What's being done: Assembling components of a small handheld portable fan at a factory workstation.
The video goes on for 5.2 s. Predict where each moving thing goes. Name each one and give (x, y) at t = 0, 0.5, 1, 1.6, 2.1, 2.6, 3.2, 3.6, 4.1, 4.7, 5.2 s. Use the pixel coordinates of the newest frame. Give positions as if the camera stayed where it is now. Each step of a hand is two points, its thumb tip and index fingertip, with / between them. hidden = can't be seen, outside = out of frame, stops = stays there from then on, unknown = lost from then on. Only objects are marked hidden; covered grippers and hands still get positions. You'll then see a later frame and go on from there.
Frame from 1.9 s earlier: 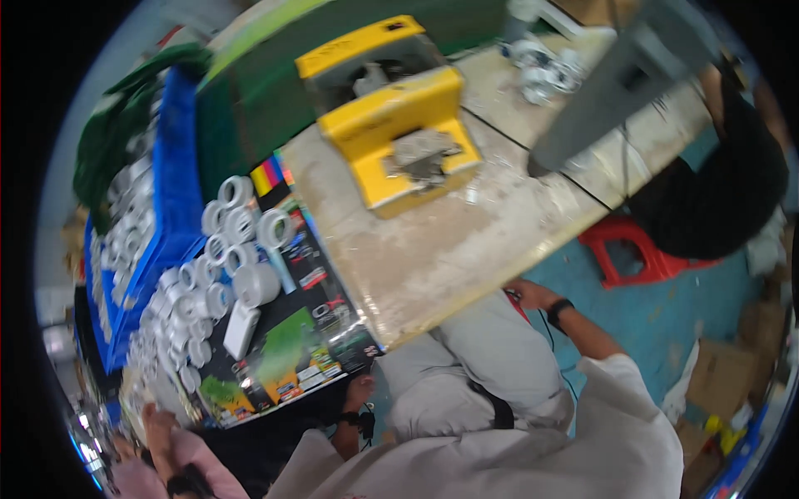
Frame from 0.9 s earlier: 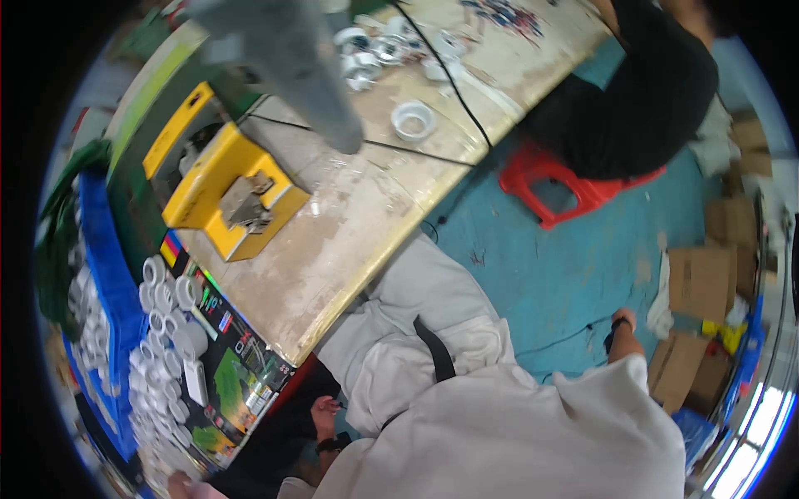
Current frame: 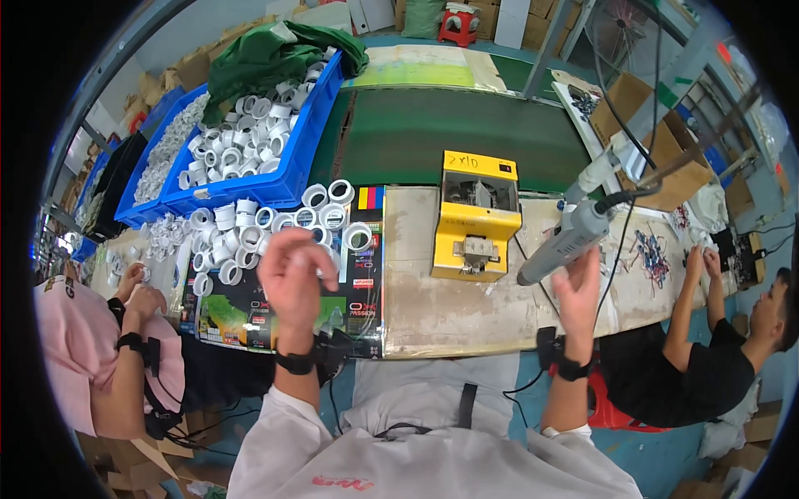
gray electric screwdriver: (566, 242) (577, 272) (652, 298) (675, 292) (661, 286) (582, 238) stops
white round fan housing with wired blue circuit board: (564, 236) (564, 236) (564, 236) (565, 236) (564, 247) (485, 358) (410, 325) (427, 329) (429, 340) stops
left hand: (307, 255)/(313, 237) (415, 281)/(420, 274) (482, 340)/(490, 331) (567, 266)/(576, 251) (551, 263)/(557, 243) (462, 368)/(473, 356) (428, 352)/(393, 297) (436, 356)/(411, 306) (449, 363)/(425, 313) (452, 360)/(433, 319) (443, 359)/(429, 322)
right hand: (550, 272)/(583, 228) (562, 275)/(582, 233) (653, 314)/(647, 272) (675, 315)/(653, 271) (649, 307)/(640, 267) (509, 378)/(491, 318) (431, 322)/(427, 305) (452, 338)/(450, 331) (462, 332)/(461, 322) (449, 336)/(449, 324) (435, 346)/(437, 334)

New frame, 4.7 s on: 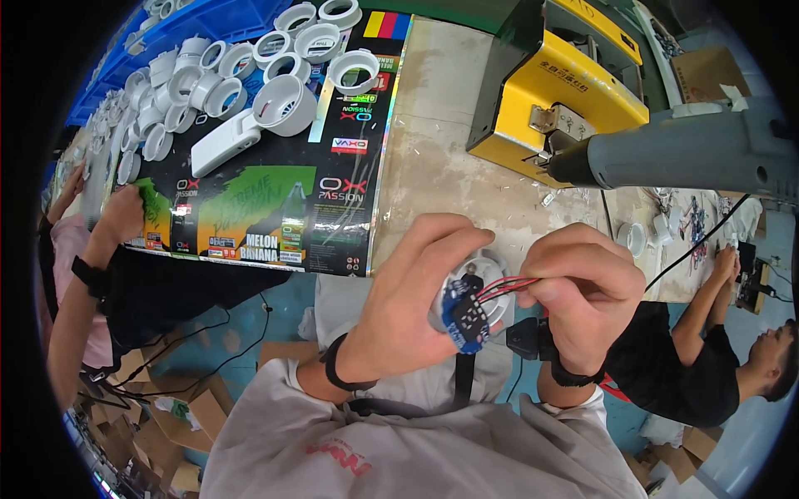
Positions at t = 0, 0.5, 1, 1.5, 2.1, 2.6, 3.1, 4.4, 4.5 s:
white round fan housing with wired blue circuit board: (474, 297) (444, 285) (414, 232) (440, 330) (468, 329) (459, 351) (466, 336) (473, 295) (473, 295)
left hand: (497, 316)/(487, 240) (480, 311)/(478, 243) (437, 265)/(419, 204) (462, 352)/(471, 240) (500, 335)/(496, 240) (501, 340)/(501, 261) (493, 337)/(490, 262) (481, 313)/(482, 262) (481, 313)/(481, 263)
right hand: (521, 287)/(529, 264) (478, 292)/(487, 271) (459, 324)/(462, 320) (498, 325)/(494, 302) (504, 327)/(508, 300) (499, 342)/(497, 310) (483, 312)/(487, 284) (480, 306)/(490, 268) (479, 307)/(489, 268)

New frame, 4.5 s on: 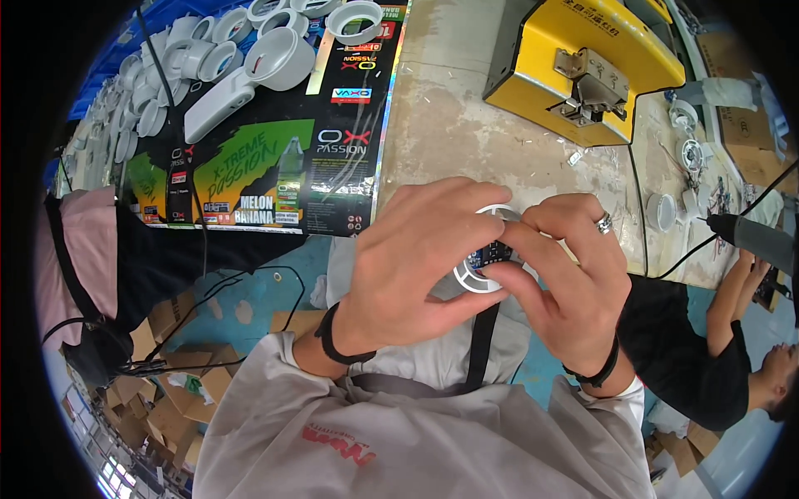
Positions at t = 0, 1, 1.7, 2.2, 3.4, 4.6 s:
gray electric screwdriver: (757, 240) (757, 240) (752, 148) (725, 110) (710, 263) (754, 229)
white round fan housing with wired blue circuit board: (487, 252) (491, 249) (426, 186) (428, 190) (474, 232) (214, 134)
left hand: (497, 282)/(499, 221) (492, 288)/(491, 250) (444, 221)/(430, 184) (444, 228)/(432, 188) (487, 278)/(476, 234) (263, 179)/(241, 149)

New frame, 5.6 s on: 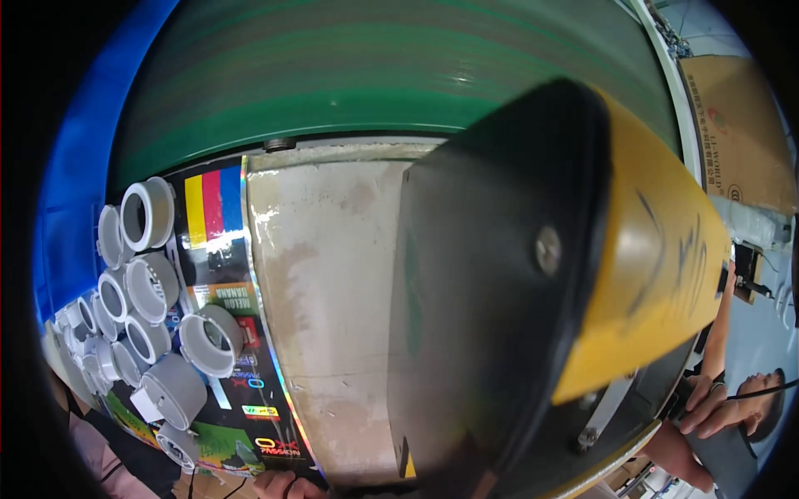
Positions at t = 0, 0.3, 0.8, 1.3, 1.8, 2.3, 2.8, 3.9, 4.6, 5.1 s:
gray electric screwdriver: (722, 449) (723, 443) (722, 442) (718, 442) (731, 405) (738, 405) (743, 420) (764, 412) (758, 367) (767, 361)
left hand: (306, 480)/(302, 477) (300, 475)/(306, 476) (297, 478)/(301, 476) (295, 475)/(294, 472) (302, 454)/(304, 457) (296, 456)/(292, 457) (299, 493)/(298, 493) outside outside/(346, 497) (341, 498)/outside
right hand: (713, 483)/(733, 430) (748, 412)/(699, 430) (742, 419)/(713, 389) (717, 449)/(720, 378) (733, 449)/(762, 357) (737, 417)/(759, 364) (731, 423)/(762, 365) (744, 414)/(761, 352) (764, 392)/(750, 333) (767, 381)/(761, 316)

